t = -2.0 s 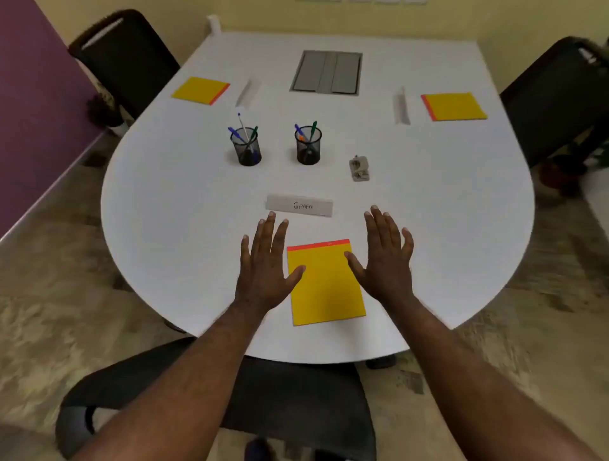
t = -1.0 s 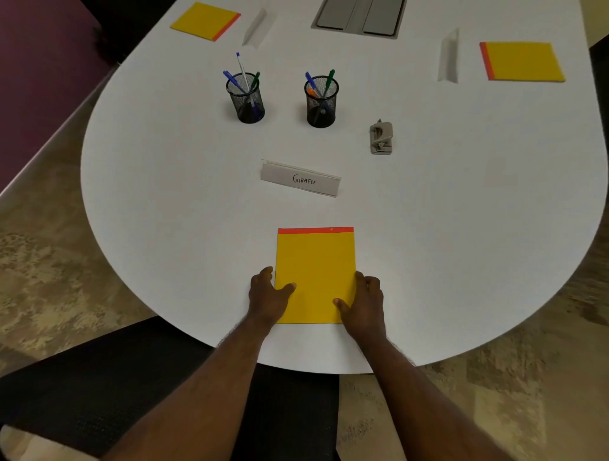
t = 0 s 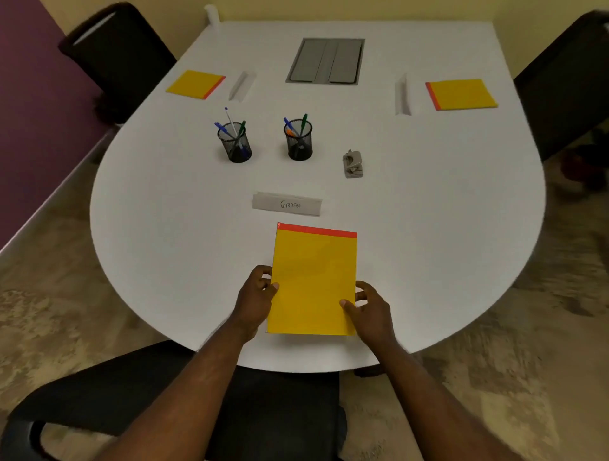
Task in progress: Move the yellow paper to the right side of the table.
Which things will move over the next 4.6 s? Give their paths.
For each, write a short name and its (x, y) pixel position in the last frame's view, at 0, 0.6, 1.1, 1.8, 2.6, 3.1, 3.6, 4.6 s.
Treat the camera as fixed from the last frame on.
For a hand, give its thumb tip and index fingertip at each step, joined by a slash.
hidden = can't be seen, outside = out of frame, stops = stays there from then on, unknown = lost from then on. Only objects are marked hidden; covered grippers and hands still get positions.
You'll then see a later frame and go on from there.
yellow notepad with red strip: (313, 280) (447, 306) outside outside outside outside outside outside
left hand: (276, 283)/(278, 274) (390, 294)/(395, 279) (599, 272)/(605, 259) outside outside outside outside (476, 3)/(465, 4)
right hand: (341, 300)/(353, 283) (487, 345)/(504, 324) outside outside outside outside outside outside

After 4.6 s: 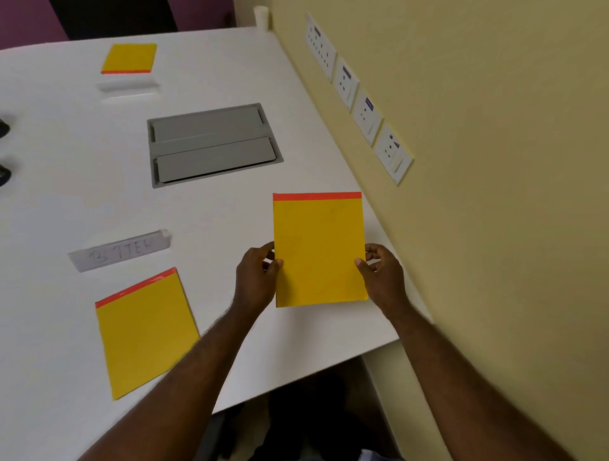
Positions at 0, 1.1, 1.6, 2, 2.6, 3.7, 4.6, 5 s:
yellow notepad with red strip: (320, 249) (331, 220) (341, 218) (347, 212) (351, 206) stops
yellow notepad with red strip: (147, 331) (147, 331) (147, 331) (147, 331) (147, 331) (148, 324) (255, 243) (311, 216)
left hand: (277, 258)/(273, 242) (312, 217)/(305, 209) (327, 217)/(317, 210) (309, 223)/(297, 211) (163, 314)/(139, 305) (105, 338)/(106, 336) (220, 256)/(216, 246) (283, 228)/(274, 221)
right hand: (357, 260)/(362, 250) (346, 214)/(365, 202) (350, 218)/(363, 204) (333, 225)/(343, 209) (212, 312)/(222, 282) (189, 345)/(194, 301) (272, 247)/(282, 227) (320, 222)/(337, 204)

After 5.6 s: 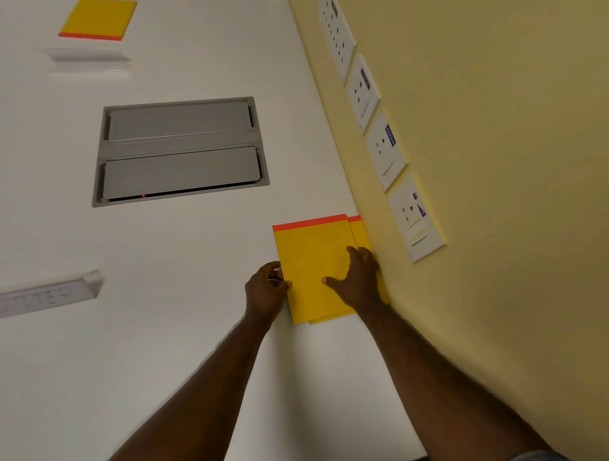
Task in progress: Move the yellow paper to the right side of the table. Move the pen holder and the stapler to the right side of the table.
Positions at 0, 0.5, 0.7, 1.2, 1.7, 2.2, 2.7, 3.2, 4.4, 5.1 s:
yellow notepad with red strip: (320, 269) (333, 269) (336, 267) (342, 267) (328, 246) stops
left hand: (289, 284)/(282, 265) (304, 280)/(303, 268) (307, 281)/(304, 277) (308, 289)/(282, 265) (114, 380)/(76, 344) outside unknown
right hand: (322, 277)/(351, 248) (328, 280)/(360, 253) (330, 280)/(364, 253) (327, 281)/(351, 254) (175, 346)/(179, 299) outside unknown

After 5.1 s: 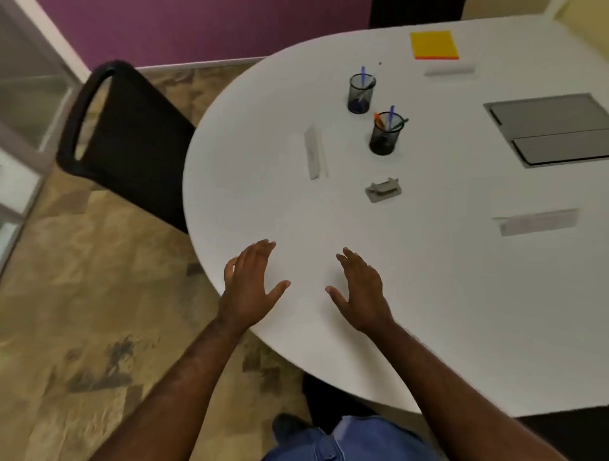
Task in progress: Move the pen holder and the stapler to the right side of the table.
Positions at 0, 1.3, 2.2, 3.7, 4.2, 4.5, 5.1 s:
black mesh pen holder with orange, blue and green pens: (385, 134) (385, 134) (385, 134) (385, 134) (389, 133) (389, 135) (400, 182)
grey stapler (hole punch): (383, 190) (383, 190) (388, 190) (324, 194) (318, 195) stops
left hand: (290, 274)/(273, 239) (338, 223)/(336, 199) (382, 193)/(383, 182) (316, 199)/(318, 186) (311, 202)/(313, 186) stops
right hand: (331, 283)/(342, 253) (380, 233)/(394, 225) (380, 232)/(394, 223) (383, 145)/(412, 134) (375, 133)/(397, 128) (375, 134)/(397, 128) (382, 184)/(413, 174)

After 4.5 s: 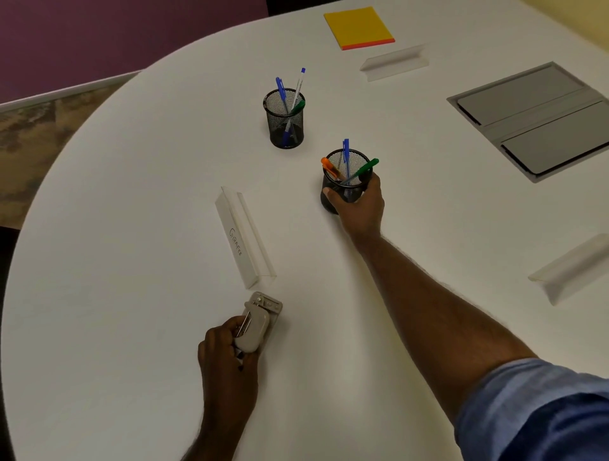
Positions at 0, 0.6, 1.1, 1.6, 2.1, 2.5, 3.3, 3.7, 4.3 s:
black mesh pen holder with orange, blue and green pens: (345, 182) (415, 310) outside hidden hidden hidden hidden hidden outside
grey stapler (hole punch): (257, 324) (264, 373) outside outside hidden hidden hidden hidden outside
left hand: (249, 350)/(243, 319) (254, 405)/(247, 364) outside outside unknown
right hand: (327, 192)/(356, 173) (383, 330)/(431, 291) outside unknown

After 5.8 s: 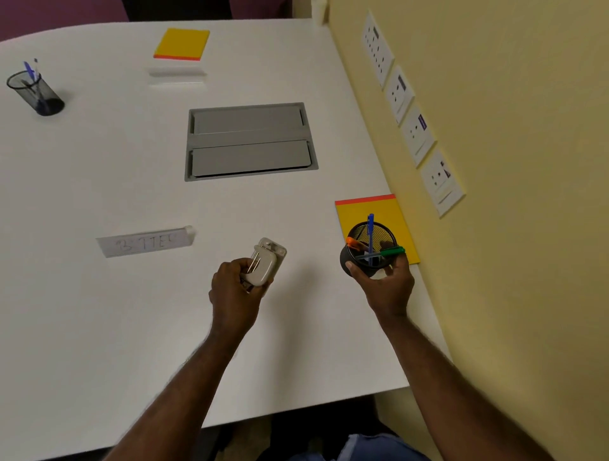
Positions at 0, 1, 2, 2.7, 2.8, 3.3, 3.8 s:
black mesh pen holder with orange, blue and green pens: (369, 250) (370, 156) (369, 150) stops
grey stapler (hole punch): (264, 264) (268, 240) (279, 237) (303, 221) (320, 206) (369, 183) (371, 185)
left hand: (270, 277)/(256, 264) (268, 254)/(260, 239) (280, 248)/(270, 237) (302, 257)/(273, 219) (299, 275)/(266, 229) (297, 288)/(268, 240) (296, 289)/(269, 241)
right hand: (349, 265)/(378, 249) (357, 163)/(379, 155) (323, 212)/(325, 214) (314, 216)/(310, 216) (329, 204)/(326, 205) (373, 181)/(370, 183) (376, 183)/(372, 186)

